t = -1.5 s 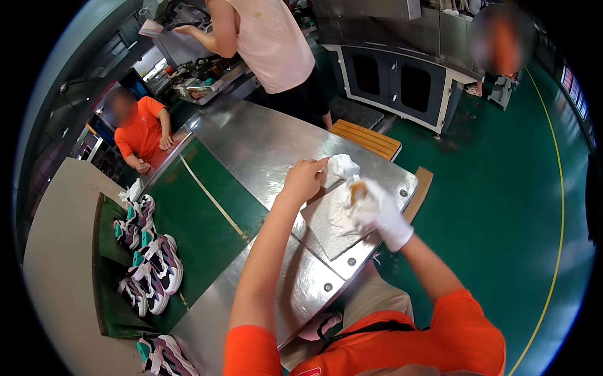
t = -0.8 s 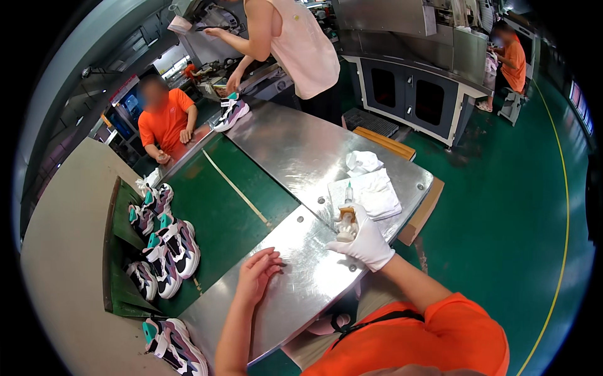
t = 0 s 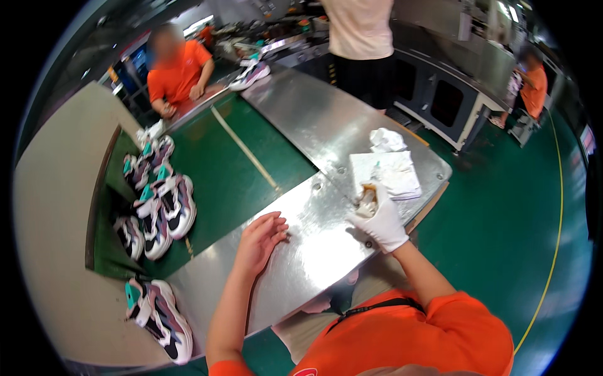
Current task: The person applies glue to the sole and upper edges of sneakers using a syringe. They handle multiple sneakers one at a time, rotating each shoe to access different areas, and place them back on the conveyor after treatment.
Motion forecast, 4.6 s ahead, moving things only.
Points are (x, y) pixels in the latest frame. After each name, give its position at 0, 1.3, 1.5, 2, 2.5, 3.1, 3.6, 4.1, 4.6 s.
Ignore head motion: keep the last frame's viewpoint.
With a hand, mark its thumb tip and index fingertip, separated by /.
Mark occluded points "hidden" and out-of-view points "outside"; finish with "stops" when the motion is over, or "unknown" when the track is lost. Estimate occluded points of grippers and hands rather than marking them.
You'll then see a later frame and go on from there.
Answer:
clear glue syringe with green tip and padded grip: (369, 193) (376, 190) (375, 189) (375, 178) stops
left hand: (269, 219)/(279, 214) (277, 217)/(287, 213) (278, 217)/(289, 212) (281, 212)/(292, 208) (282, 211)/(294, 207) stops
right hand: (347, 217)/(363, 187) (357, 215)/(369, 187) (358, 215)/(368, 187) (364, 199)/(368, 175) stops

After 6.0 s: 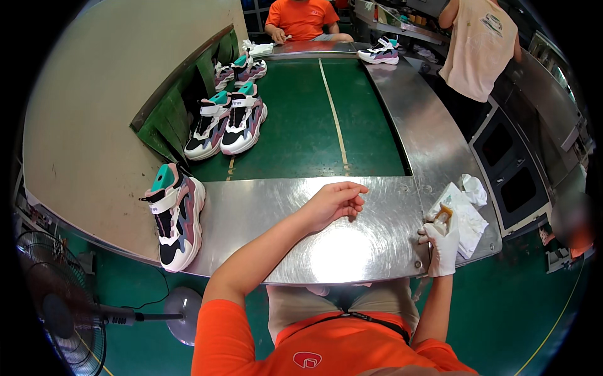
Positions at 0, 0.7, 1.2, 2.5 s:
right hand: (426, 227)/(440, 207) (426, 227)/(443, 207) (435, 225)/(454, 209) (426, 227)/(450, 209)

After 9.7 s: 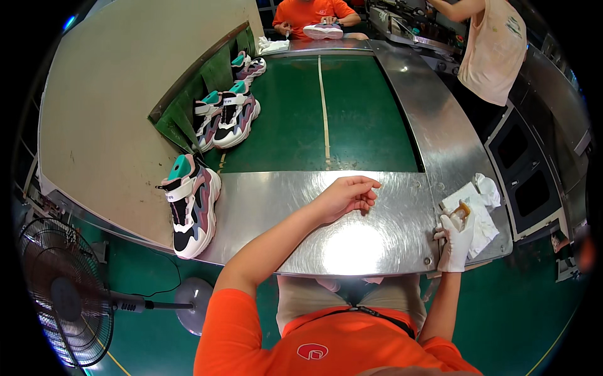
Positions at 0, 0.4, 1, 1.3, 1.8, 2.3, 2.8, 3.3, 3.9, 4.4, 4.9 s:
white, black and mauve sneaker with teal insert: hidden (442, 121) (442, 121) (442, 121) (442, 121) (442, 121) (442, 121) (442, 121) (442, 121) (446, 120) (385, 185)
right hand: (442, 218)/(460, 202) (442, 218)/(460, 202) (442, 219)/(461, 201) (442, 218)/(461, 202) (443, 218)/(462, 202) (443, 218)/(461, 202) (442, 218)/(461, 201) (442, 218)/(461, 202) (439, 223)/(459, 203) (430, 235)/(456, 210) (434, 227)/(458, 206)

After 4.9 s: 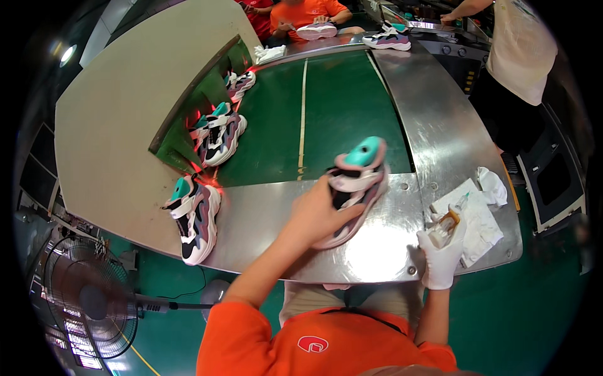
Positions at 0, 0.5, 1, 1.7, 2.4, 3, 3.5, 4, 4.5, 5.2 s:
clear glue syringe with green tip and padded grip: (451, 218) (448, 227) (452, 239) (335, 233) (331, 236) (339, 237) (354, 237) (370, 240) (394, 244) (421, 253)
white, black and mauve sneaker with teal insert: (351, 196) (329, 243) (316, 251) (298, 254) (300, 255) (302, 253) (307, 253) (308, 253) (314, 252) (327, 252)
left hand: (364, 206)/(336, 178) (345, 282)/(336, 238) (316, 274)/(317, 241) (303, 281)/(311, 276) (304, 284)/(309, 279) (300, 292)/(309, 275) (301, 283)/(309, 275) (301, 281)/(308, 273) (300, 279)/(307, 272) (301, 278)/(304, 269)
right hand: (419, 234)/(450, 208) (419, 247)/(448, 216) (443, 260)/(447, 235) (416, 239)/(339, 238) (355, 239)/(337, 241) (348, 225)/(344, 249) (381, 236)/(361, 249) (419, 241)/(379, 251) (451, 247)/(403, 254) (484, 260)/(438, 263)

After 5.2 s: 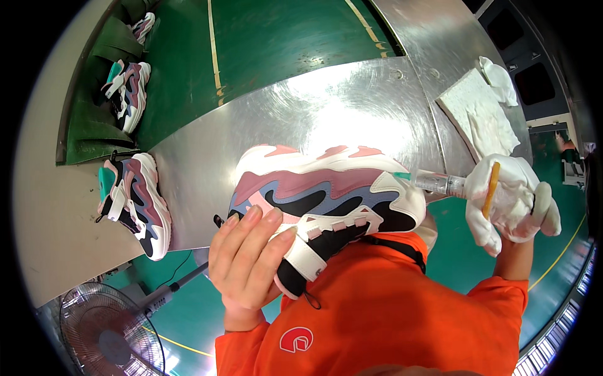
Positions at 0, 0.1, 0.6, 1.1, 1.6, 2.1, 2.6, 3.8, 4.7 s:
clear glue syringe with green tip and padded grip: (466, 187) (471, 189) (477, 189) (475, 197) (478, 206) (481, 214) (459, 210) (442, 190) (481, 167)
white, black and mauve sneaker with teal insert: (320, 207) (323, 208) (333, 201) (337, 195) (340, 194) (342, 192) (349, 170) (340, 130) (332, 148)
left hand: (290, 244)/(289, 231) (294, 245)/(287, 230) (312, 251)/(297, 237) (334, 243)/(297, 235) (338, 243)/(303, 236) (335, 243)/(305, 228) (322, 223)/(297, 177) (309, 138)/(278, 104) (399, 139)/(391, 106)
right hand: (555, 215)/(493, 204) (554, 214)/(496, 205) (546, 221)/(510, 212) (529, 242)/(489, 221) (526, 259)/(495, 226) (514, 271)/(467, 208) (465, 313)/(457, 225) (435, 280)/(440, 204) (446, 217)/(475, 159)

